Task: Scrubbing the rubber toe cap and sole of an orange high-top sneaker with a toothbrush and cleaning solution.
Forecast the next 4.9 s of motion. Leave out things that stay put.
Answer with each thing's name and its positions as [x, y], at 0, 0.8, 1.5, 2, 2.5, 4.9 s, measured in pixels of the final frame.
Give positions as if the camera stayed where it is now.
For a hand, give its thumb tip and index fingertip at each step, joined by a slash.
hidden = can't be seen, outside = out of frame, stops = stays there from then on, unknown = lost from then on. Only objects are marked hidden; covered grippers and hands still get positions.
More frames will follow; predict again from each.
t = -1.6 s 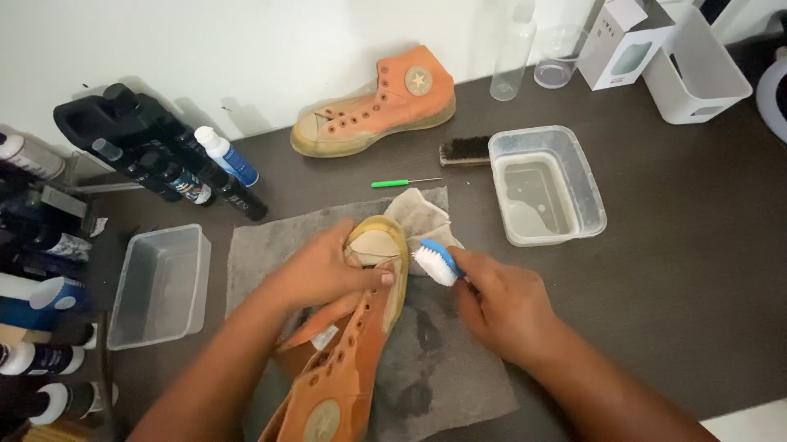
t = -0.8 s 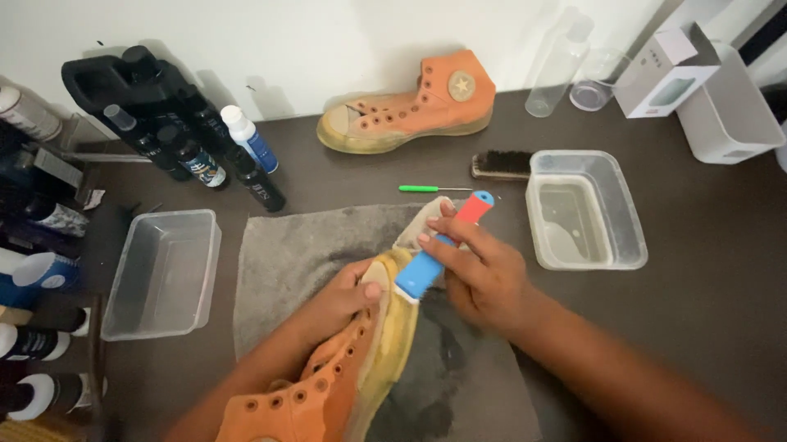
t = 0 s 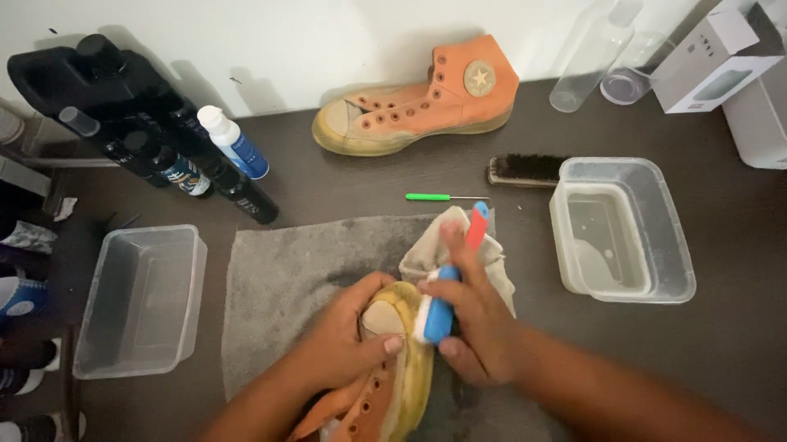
blue and red scrub brush: [453, 275] [438, 369] [451, 276] [443, 336] [451, 335] [442, 364]
left hand: [402, 337]/[403, 305] [406, 341]/[405, 314] [409, 347]/[408, 312] [402, 321]/[415, 318] [398, 318]/[414, 317] [389, 313]/[405, 319]
right hand: [447, 343]/[422, 286] [409, 434]/[394, 431] [430, 331]/[412, 288] [421, 384]/[398, 366] [363, 332]/[379, 313] [399, 265]/[396, 317]

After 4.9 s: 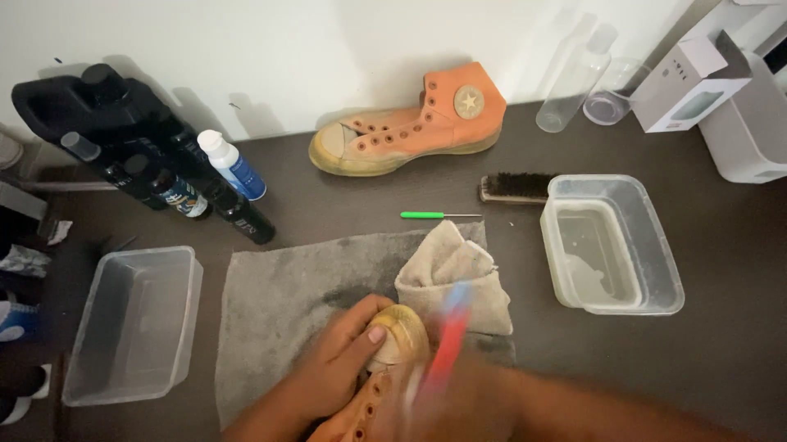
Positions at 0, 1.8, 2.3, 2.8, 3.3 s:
blue and red scrub brush: [437, 374] [439, 400] [451, 348] [454, 303] [440, 394]
right hand: [393, 276]/[390, 328] [414, 342]/[402, 329] [446, 351]/[407, 310] [438, 266]/[428, 298] [438, 441]/[409, 431]

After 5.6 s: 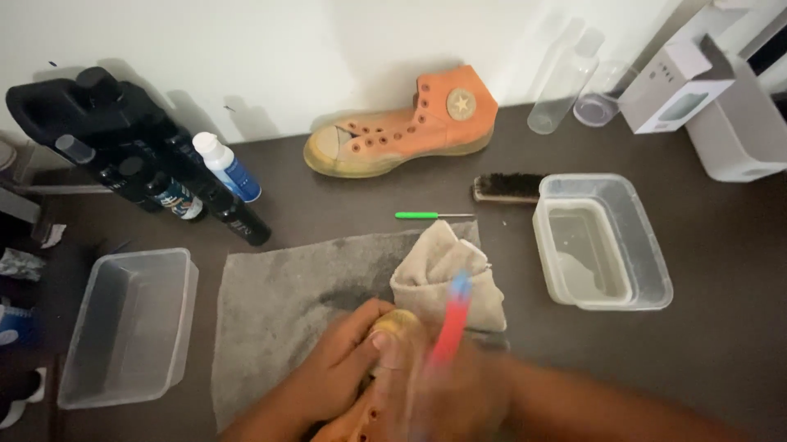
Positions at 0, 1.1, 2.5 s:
orange high-top sneaker: [375, 408] [387, 414] [394, 412]
blue and red scrub brush: [440, 359] [435, 318] [431, 288]
left hand: [388, 331]/[406, 333] [397, 340]/[419, 328] [398, 348]/[414, 338]
right hand: [417, 404]/[392, 381] [445, 383]/[399, 357] [439, 362]/[403, 328]

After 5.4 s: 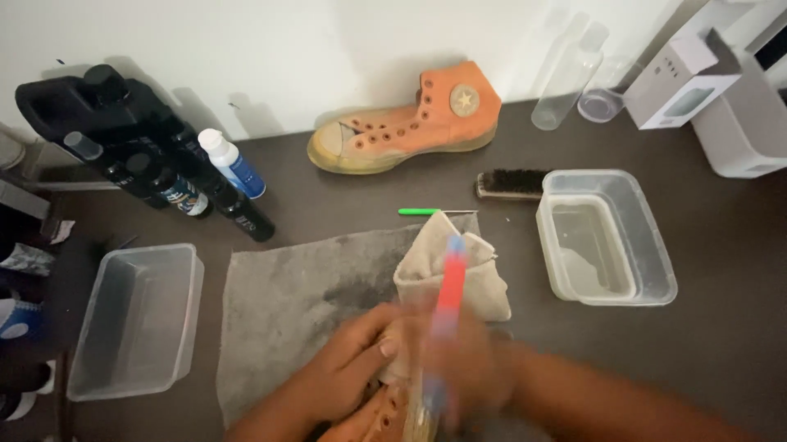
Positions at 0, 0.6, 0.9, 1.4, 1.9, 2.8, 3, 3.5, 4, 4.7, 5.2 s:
orange high-top sneaker: [390, 411] [392, 406] [394, 400] [399, 407] [410, 411] stops
blue and red scrub brush: [444, 325] [445, 281] [433, 289] [427, 291] [425, 296] [433, 319] [433, 319] [428, 313] [424, 300] stops
left hand: [399, 338]/[420, 333] [393, 341]/[418, 328] [390, 342]/[412, 331] [395, 351]/[421, 339] [406, 363]/[418, 362] [423, 402]/[374, 271] [423, 403]/[374, 272] [425, 407]/[381, 272] [423, 408]/[377, 271] [422, 409]/[380, 272] [423, 413]/[391, 276]
right hand: [430, 403]/[392, 371] [419, 321]/[393, 333] [435, 340]/[415, 312] [459, 408]/[409, 316] [461, 399]/[400, 325] [475, 424]/[398, 352] [472, 437]/[399, 352] [476, 421]/[394, 355] [466, 401]/[401, 328] [445, 393]/[398, 343] [468, 410]/[406, 340]

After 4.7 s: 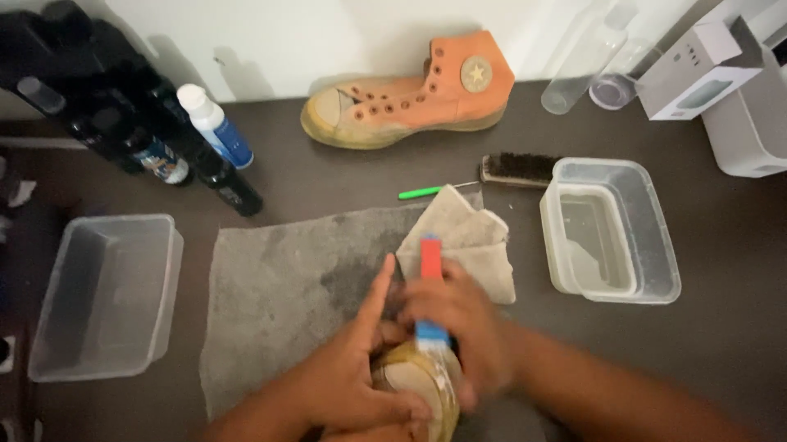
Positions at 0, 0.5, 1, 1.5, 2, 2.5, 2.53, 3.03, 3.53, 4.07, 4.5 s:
blue and red scrub brush: [430, 292] [431, 290] [430, 289] [436, 288] [437, 295] [441, 309] [444, 324] [450, 333] [452, 345] [456, 353] [453, 309]
left hand: [424, 406]/[382, 258] [427, 411]/[395, 263] [424, 411]/[398, 265] [423, 411]/[402, 267] [424, 413]/[410, 270] [427, 416]/[411, 271] [428, 419]/[413, 272] [426, 417]/[412, 272] [425, 412]/[413, 273] [428, 414]/[420, 273] [425, 413]/[412, 273]
right hand: [454, 394]/[400, 334] [478, 412]/[409, 333] [460, 392]/[413, 335] [452, 391]/[411, 335] [476, 401]/[411, 338] [480, 424]/[411, 340] [483, 432]/[415, 365] [481, 439]/[412, 379] [471, 432]/[411, 323] [479, 421]/[415, 321] [475, 401]/[412, 319]

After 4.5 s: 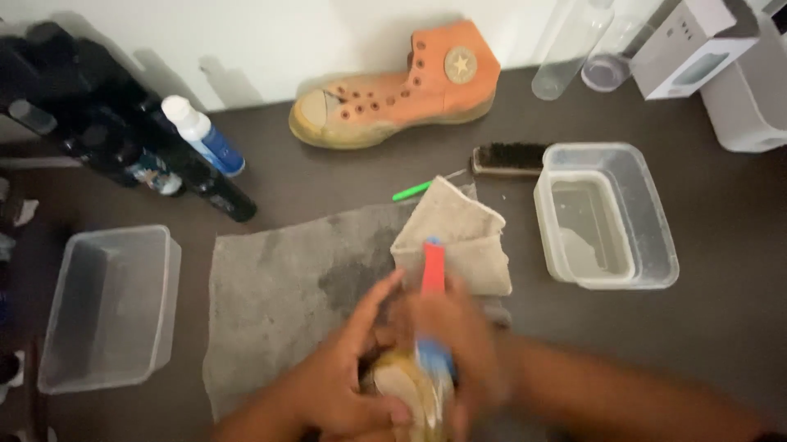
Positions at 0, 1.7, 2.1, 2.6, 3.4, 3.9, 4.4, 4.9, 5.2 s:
orange high-top sneaker: [409, 411] [388, 412] [407, 406] [403, 408] stops
blue and red scrub brush: [433, 306] [437, 345] [431, 313] [431, 299] [427, 301] [427, 295] [423, 292] [419, 294] [426, 325]
left hand: [408, 410]/[396, 270] [404, 415]/[395, 271] [404, 409]/[395, 269] [404, 417]/[392, 271] [406, 415]/[393, 269] [401, 411]/[388, 266] [401, 419]/[388, 269] [401, 419]/[392, 270] [400, 425]/[397, 274]
right hand: [453, 398]/[395, 317] [374, 403]/[363, 324] [440, 395]/[394, 319] [362, 379]/[325, 326] [423, 373]/[400, 332] [428, 395]/[398, 341] [429, 392]/[398, 340] [420, 377]/[391, 335] [445, 428]/[387, 358]

